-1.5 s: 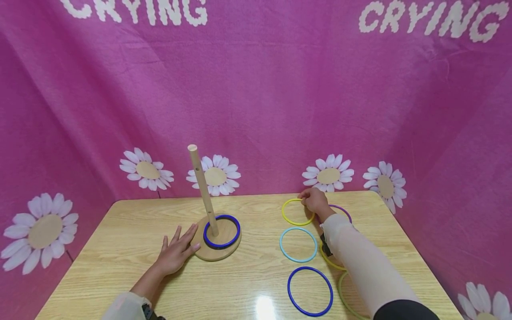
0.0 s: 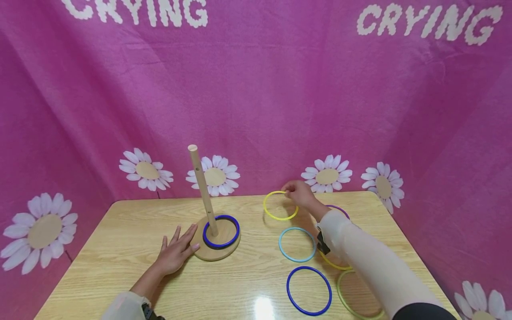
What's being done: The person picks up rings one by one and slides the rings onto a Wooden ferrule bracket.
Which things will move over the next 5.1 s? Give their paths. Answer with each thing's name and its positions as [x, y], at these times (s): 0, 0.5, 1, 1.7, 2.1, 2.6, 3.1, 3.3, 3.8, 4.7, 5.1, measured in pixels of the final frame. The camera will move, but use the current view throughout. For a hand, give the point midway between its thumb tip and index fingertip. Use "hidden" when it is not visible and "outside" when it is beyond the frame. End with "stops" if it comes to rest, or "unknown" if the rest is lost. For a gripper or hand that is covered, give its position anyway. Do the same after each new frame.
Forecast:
yellow plastic ring: [281, 205] [266, 197] [249, 176] [221, 147] [209, 150] [211, 171] [214, 193] [217, 199] [219, 216] [222, 230] [222, 230]
right hand: [287, 192] [272, 182] [256, 163] [231, 134] [221, 137] [223, 156] [227, 177] [229, 184] [234, 202] [238, 214] [237, 216]

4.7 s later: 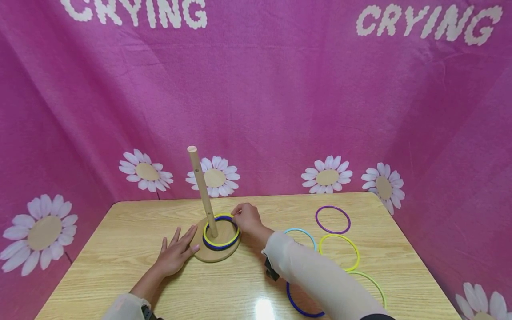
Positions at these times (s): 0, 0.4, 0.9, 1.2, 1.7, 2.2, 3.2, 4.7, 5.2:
right hand: [238, 215] [237, 217] [241, 214] [244, 212] [256, 211] [276, 213] [325, 208] [337, 206] [337, 205]

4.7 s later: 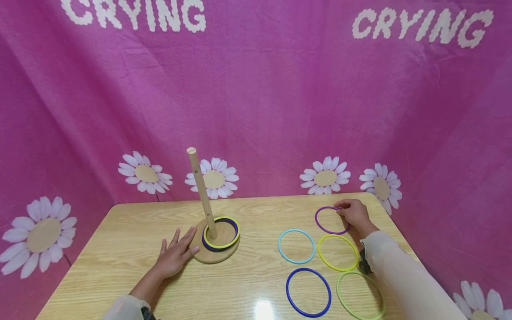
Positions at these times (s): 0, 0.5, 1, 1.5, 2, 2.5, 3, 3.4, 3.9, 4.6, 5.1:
purple plastic ring: [332, 220] [331, 219] [330, 215] [321, 210] [301, 201] [278, 191] [257, 176] [237, 159] [206, 149] [206, 178] [212, 199]
right hand: [336, 206] [336, 205] [335, 204] [327, 199] [308, 189] [286, 179] [265, 163] [247, 146] [220, 136] [219, 164] [225, 183]

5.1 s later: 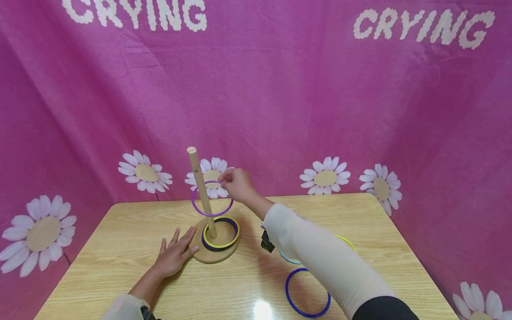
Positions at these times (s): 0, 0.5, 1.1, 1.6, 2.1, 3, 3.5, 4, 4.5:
purple plastic ring: [212, 198] [218, 218] [221, 230] stops
right hand: [225, 183] [232, 202] [237, 214] [237, 215] [257, 212] [292, 224] [295, 227] [296, 226] [295, 221]

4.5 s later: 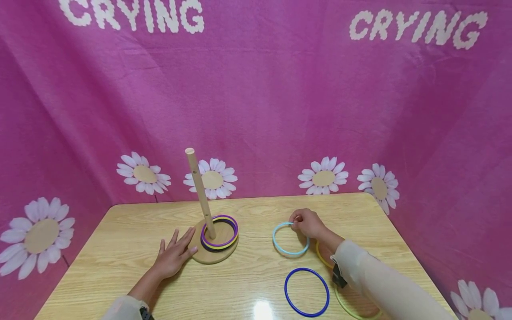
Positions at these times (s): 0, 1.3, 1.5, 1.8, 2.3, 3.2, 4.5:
light blue plastic ring: [290, 238] [250, 179] [240, 168] [226, 154] [204, 152] [213, 199] [220, 230]
right hand: [294, 221] [255, 166] [246, 155] [235, 142] [218, 139] [227, 184] [238, 217]

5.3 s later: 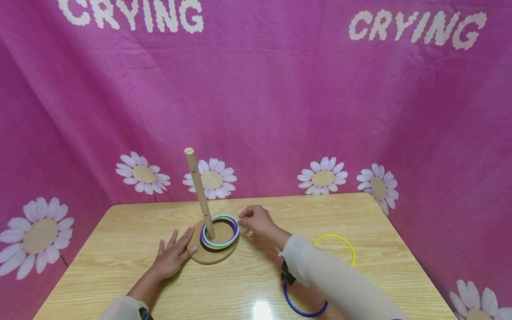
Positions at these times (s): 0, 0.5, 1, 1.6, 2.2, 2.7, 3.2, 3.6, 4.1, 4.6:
dark blue plastic ring: [306, 292] [306, 292] [306, 292] [306, 292] [297, 289] [291, 285] [288, 280] [286, 270] [275, 240] [260, 211]
right hand: [244, 218] [258, 229] [277, 246] [294, 265] [293, 263] [291, 260] [290, 257] [289, 248] [281, 222] [269, 195]

